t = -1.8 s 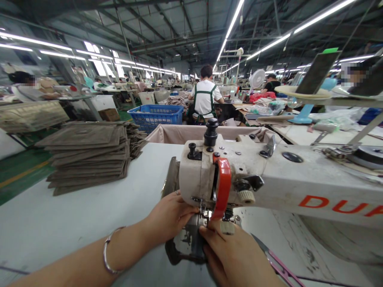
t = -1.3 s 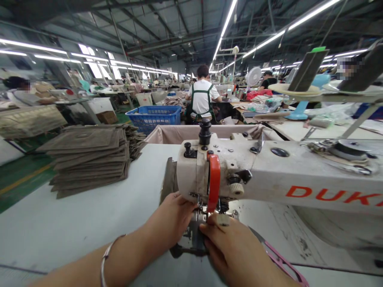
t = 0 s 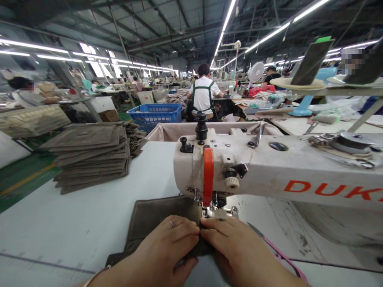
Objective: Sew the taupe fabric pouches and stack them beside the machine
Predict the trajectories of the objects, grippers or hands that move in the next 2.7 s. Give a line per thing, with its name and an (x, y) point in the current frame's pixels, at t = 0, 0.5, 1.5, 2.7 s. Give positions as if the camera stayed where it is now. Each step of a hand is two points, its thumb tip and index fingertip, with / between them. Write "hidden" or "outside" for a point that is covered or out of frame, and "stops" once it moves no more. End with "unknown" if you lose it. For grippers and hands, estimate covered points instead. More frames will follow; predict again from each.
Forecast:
taupe fabric pouch: (160, 227) (164, 207) (165, 200) (166, 193)
left hand: (192, 256)/(207, 241) (193, 229)/(202, 222) (198, 220)/(203, 224) (197, 211)/(198, 213)
right hand: (217, 246)/(198, 237) (219, 236)/(201, 224) (211, 229)/(202, 228) (212, 215)/(205, 217)

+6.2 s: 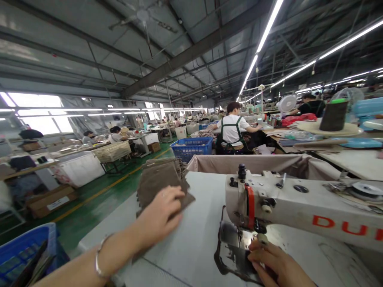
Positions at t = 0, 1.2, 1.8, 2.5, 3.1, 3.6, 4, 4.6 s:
taupe fabric pouch: (163, 183) (160, 173) stops
taupe fabric pouch: hidden outside outside (197, 243) (206, 241) (207, 244) (208, 243) (208, 240)
left hand: (180, 213)/(177, 215) outside outside (226, 226)/(227, 222) (232, 250)/(244, 243) (234, 253)/(245, 245) (233, 252)/(245, 246) (233, 249)/(245, 247)
right hand: (257, 262)/(249, 264) outside outside (234, 265)/(226, 258) (247, 274)/(236, 261) (251, 274)/(241, 268) (248, 284)/(240, 265) (244, 284)/(237, 268)

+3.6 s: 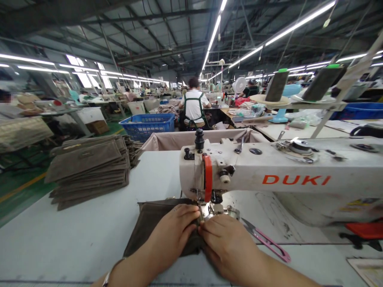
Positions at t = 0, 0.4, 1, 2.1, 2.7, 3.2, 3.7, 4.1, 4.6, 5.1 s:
taupe fabric pouch: (163, 227) (164, 226) (165, 222) (164, 221) (166, 221) (166, 223) (168, 223) (168, 223) (167, 221) (168, 211)
left hand: (192, 224)/(202, 214) (191, 224)/(202, 215) (191, 221)/(202, 216) (185, 233)/(196, 212) (191, 241)/(208, 233) (196, 248)/(205, 250) (195, 251)/(206, 255) (198, 248)/(208, 253) (199, 251)/(207, 255) (195, 234)/(203, 238)
right hand: (206, 239)/(198, 236) (204, 247)/(197, 233) (200, 247)/(194, 236) (207, 247)/(202, 242) (201, 256)/(206, 260) (208, 266)/(212, 264) (210, 266)/(216, 272) (219, 256)/(220, 267) (213, 257)/(201, 257) (214, 243)/(198, 237)

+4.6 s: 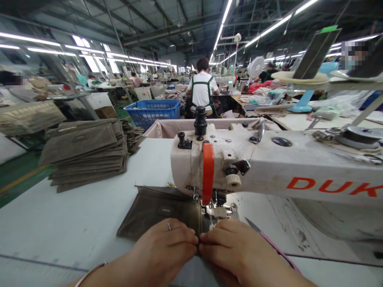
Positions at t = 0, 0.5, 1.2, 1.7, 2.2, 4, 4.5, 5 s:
taupe fabric pouch: (162, 215) (164, 205) (164, 184) (164, 184) (153, 219) (172, 272) (169, 268) (166, 266)
left hand: (194, 254)/(203, 258) (192, 233)/(200, 238) (191, 203)/(198, 205) (191, 201)/(197, 207) (192, 217)/(199, 219) outside/(159, 277) unknown
right hand: (210, 260)/(197, 257) (212, 244)/(195, 235) (210, 233)/(198, 223) (210, 233)/(198, 224) (209, 237)/(199, 235) unknown

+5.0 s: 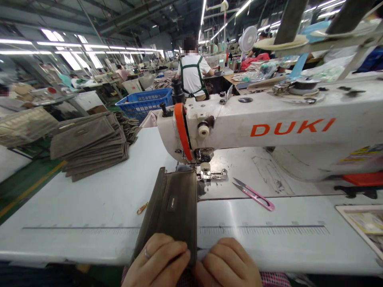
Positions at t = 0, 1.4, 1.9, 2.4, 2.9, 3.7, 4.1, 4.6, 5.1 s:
taupe fabric pouch: (171, 215) (174, 198) (174, 186) (174, 175) (172, 164) (170, 158) (163, 168) (162, 201) (162, 193)
left hand: (177, 257)/(190, 255) (191, 220)/(199, 202) unknown

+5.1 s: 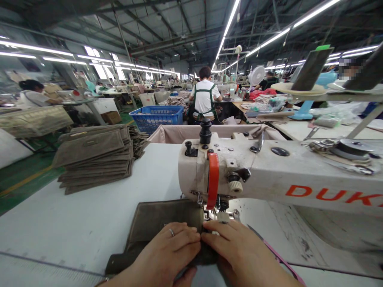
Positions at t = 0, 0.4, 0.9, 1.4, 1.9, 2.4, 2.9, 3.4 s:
taupe fabric pouch: (162, 231) (167, 214) (172, 193) (167, 200) stops
left hand: (191, 262)/(207, 248) (192, 240)/(205, 229) (190, 218)/(197, 217) (191, 220)/(197, 221) (194, 217)/(198, 219) (195, 222)/(206, 226) (199, 221)/(204, 225) (198, 216)/(203, 226)
right hand: (222, 250)/(200, 240) (220, 246)/(200, 225) (223, 224)/(216, 227) (214, 233)/(210, 233) (210, 226)/(207, 230) (212, 237)/(209, 238) (212, 228)/(205, 232) (213, 226)/(206, 231)

